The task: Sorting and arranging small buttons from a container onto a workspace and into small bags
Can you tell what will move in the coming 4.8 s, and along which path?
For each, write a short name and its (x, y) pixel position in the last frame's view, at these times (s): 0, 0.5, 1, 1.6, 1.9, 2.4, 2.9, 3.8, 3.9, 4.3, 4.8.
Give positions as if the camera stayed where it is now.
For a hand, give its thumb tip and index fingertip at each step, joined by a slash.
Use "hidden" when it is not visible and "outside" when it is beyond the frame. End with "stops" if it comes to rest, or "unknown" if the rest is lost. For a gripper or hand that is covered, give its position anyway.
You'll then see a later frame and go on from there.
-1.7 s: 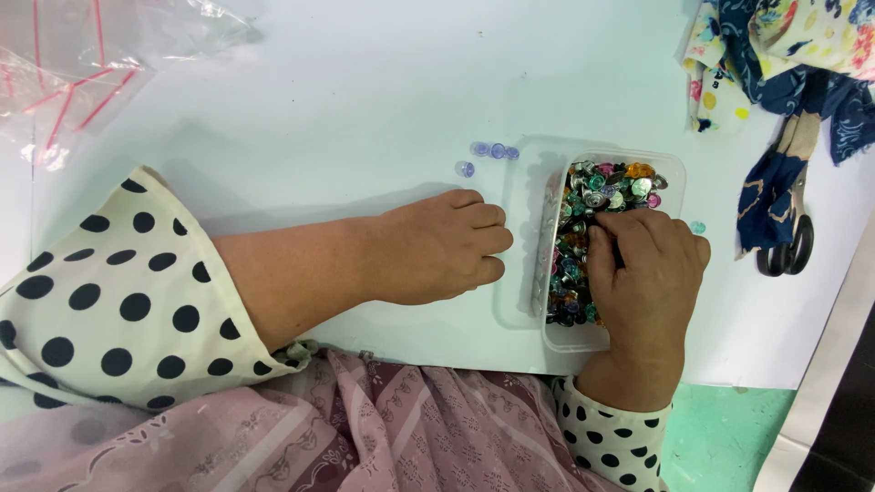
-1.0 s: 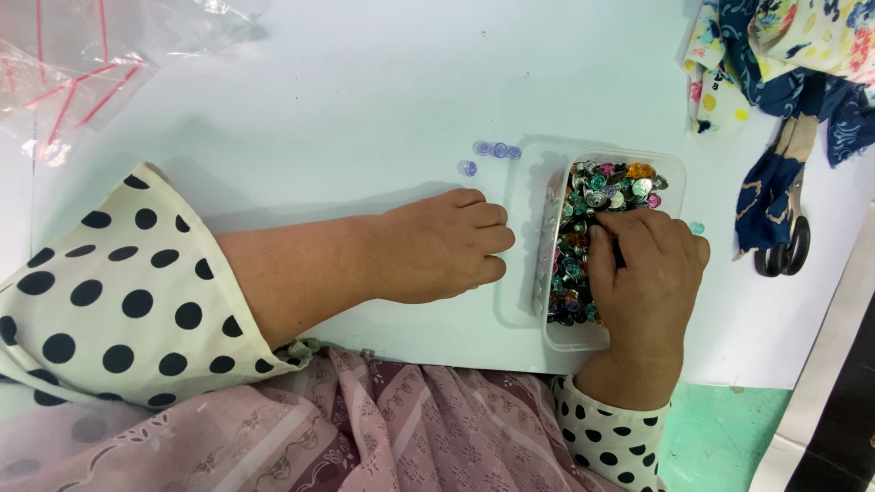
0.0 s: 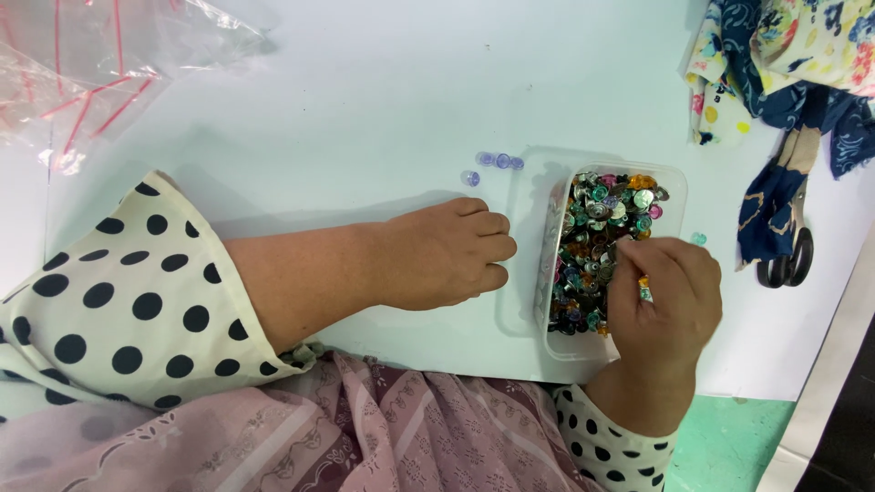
left hand: (478, 269)/(478, 273) (469, 270)/(484, 278) (473, 266)/(476, 275) (468, 266)/(470, 278) (473, 271)/(473, 277) (475, 268)/(475, 275) (477, 270)/(473, 273) (479, 271)/(475, 278) (476, 273)/(475, 279) (478, 277)/(481, 280) (474, 291)/(488, 274)
right hand: (632, 242)/(625, 243) (589, 271)/(594, 273) (626, 286)/(620, 289) (630, 292)/(630, 299) (644, 299)/(639, 308) (645, 295)/(645, 302) (655, 289)/(653, 296) (646, 294)/(634, 301) (659, 298)/(643, 312) (577, 288)/(578, 269) (553, 276)/(561, 261)

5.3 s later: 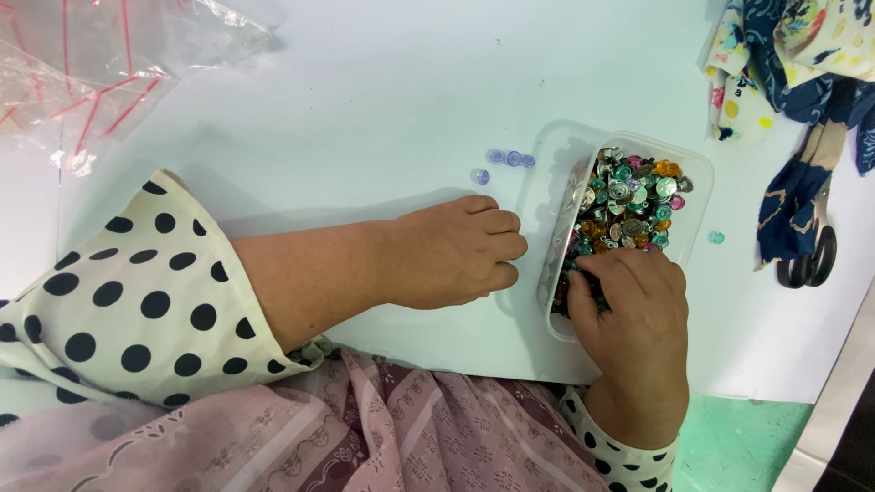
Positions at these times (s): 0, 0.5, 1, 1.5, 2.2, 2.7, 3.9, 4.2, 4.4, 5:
right hand: (576, 266)/(580, 260) (632, 272)/(619, 277) (630, 266)/(622, 263) (615, 261)/(613, 252) (618, 279)/(594, 268) (585, 284)/(593, 273) (594, 271)/(591, 268) (599, 266)/(592, 262) (605, 266)/(593, 264) (570, 274)/(587, 265)

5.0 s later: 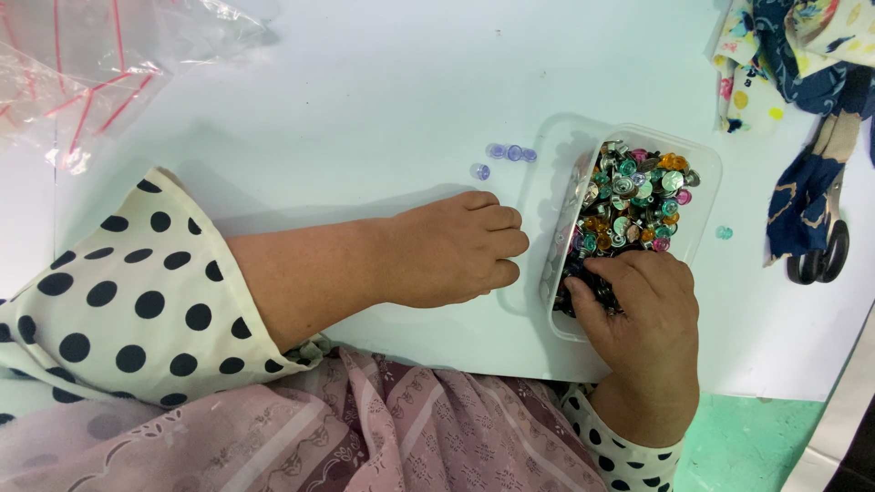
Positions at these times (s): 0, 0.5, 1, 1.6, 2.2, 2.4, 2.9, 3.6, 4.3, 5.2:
right hand: (573, 272)/(589, 263) (592, 267)/(593, 265) stops

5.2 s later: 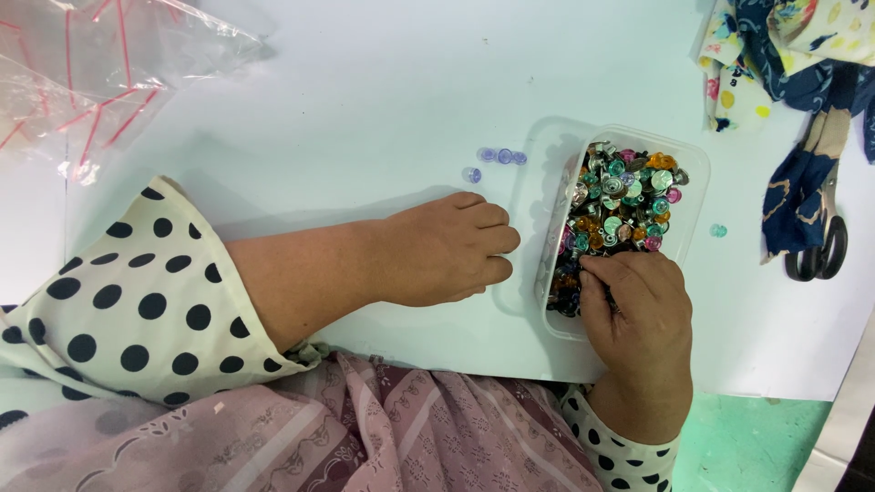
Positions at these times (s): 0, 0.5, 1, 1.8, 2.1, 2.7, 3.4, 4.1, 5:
right hand: (589, 268)/(584, 260) (590, 266)/(584, 260) (591, 265)/(586, 259) (591, 268)/(588, 259) (589, 270)/(589, 259) (589, 271)/(590, 261) (585, 269)/(586, 261) (622, 268)/(612, 261) (577, 276)/(578, 257)

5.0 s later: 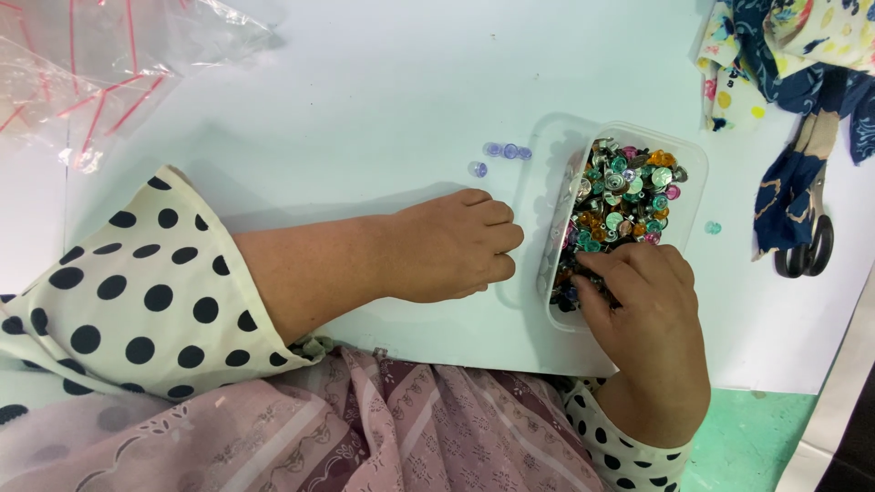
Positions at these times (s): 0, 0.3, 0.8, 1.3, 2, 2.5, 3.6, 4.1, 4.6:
dark round metallic button: hidden hidden hidden hidden hidden hidden (519, 269) (479, 290) (479, 290)
left hand: (481, 279)/(489, 263) (481, 278)/(489, 262) (481, 278)/(490, 261) (484, 274)/(489, 267) (487, 273)/(491, 267) (508, 329)/(529, 308) (517, 214)/(563, 236) (521, 216)/(564, 239) (526, 227)/(566, 233)
right hand: (580, 273)/(582, 254) (589, 272)/(588, 255) (583, 268)/(577, 263) (569, 296)/(575, 264) (569, 296)/(565, 269) (580, 283)/(568, 267) (531, 276)/(536, 254) (553, 270)/(538, 261) (524, 269)/(527, 252)

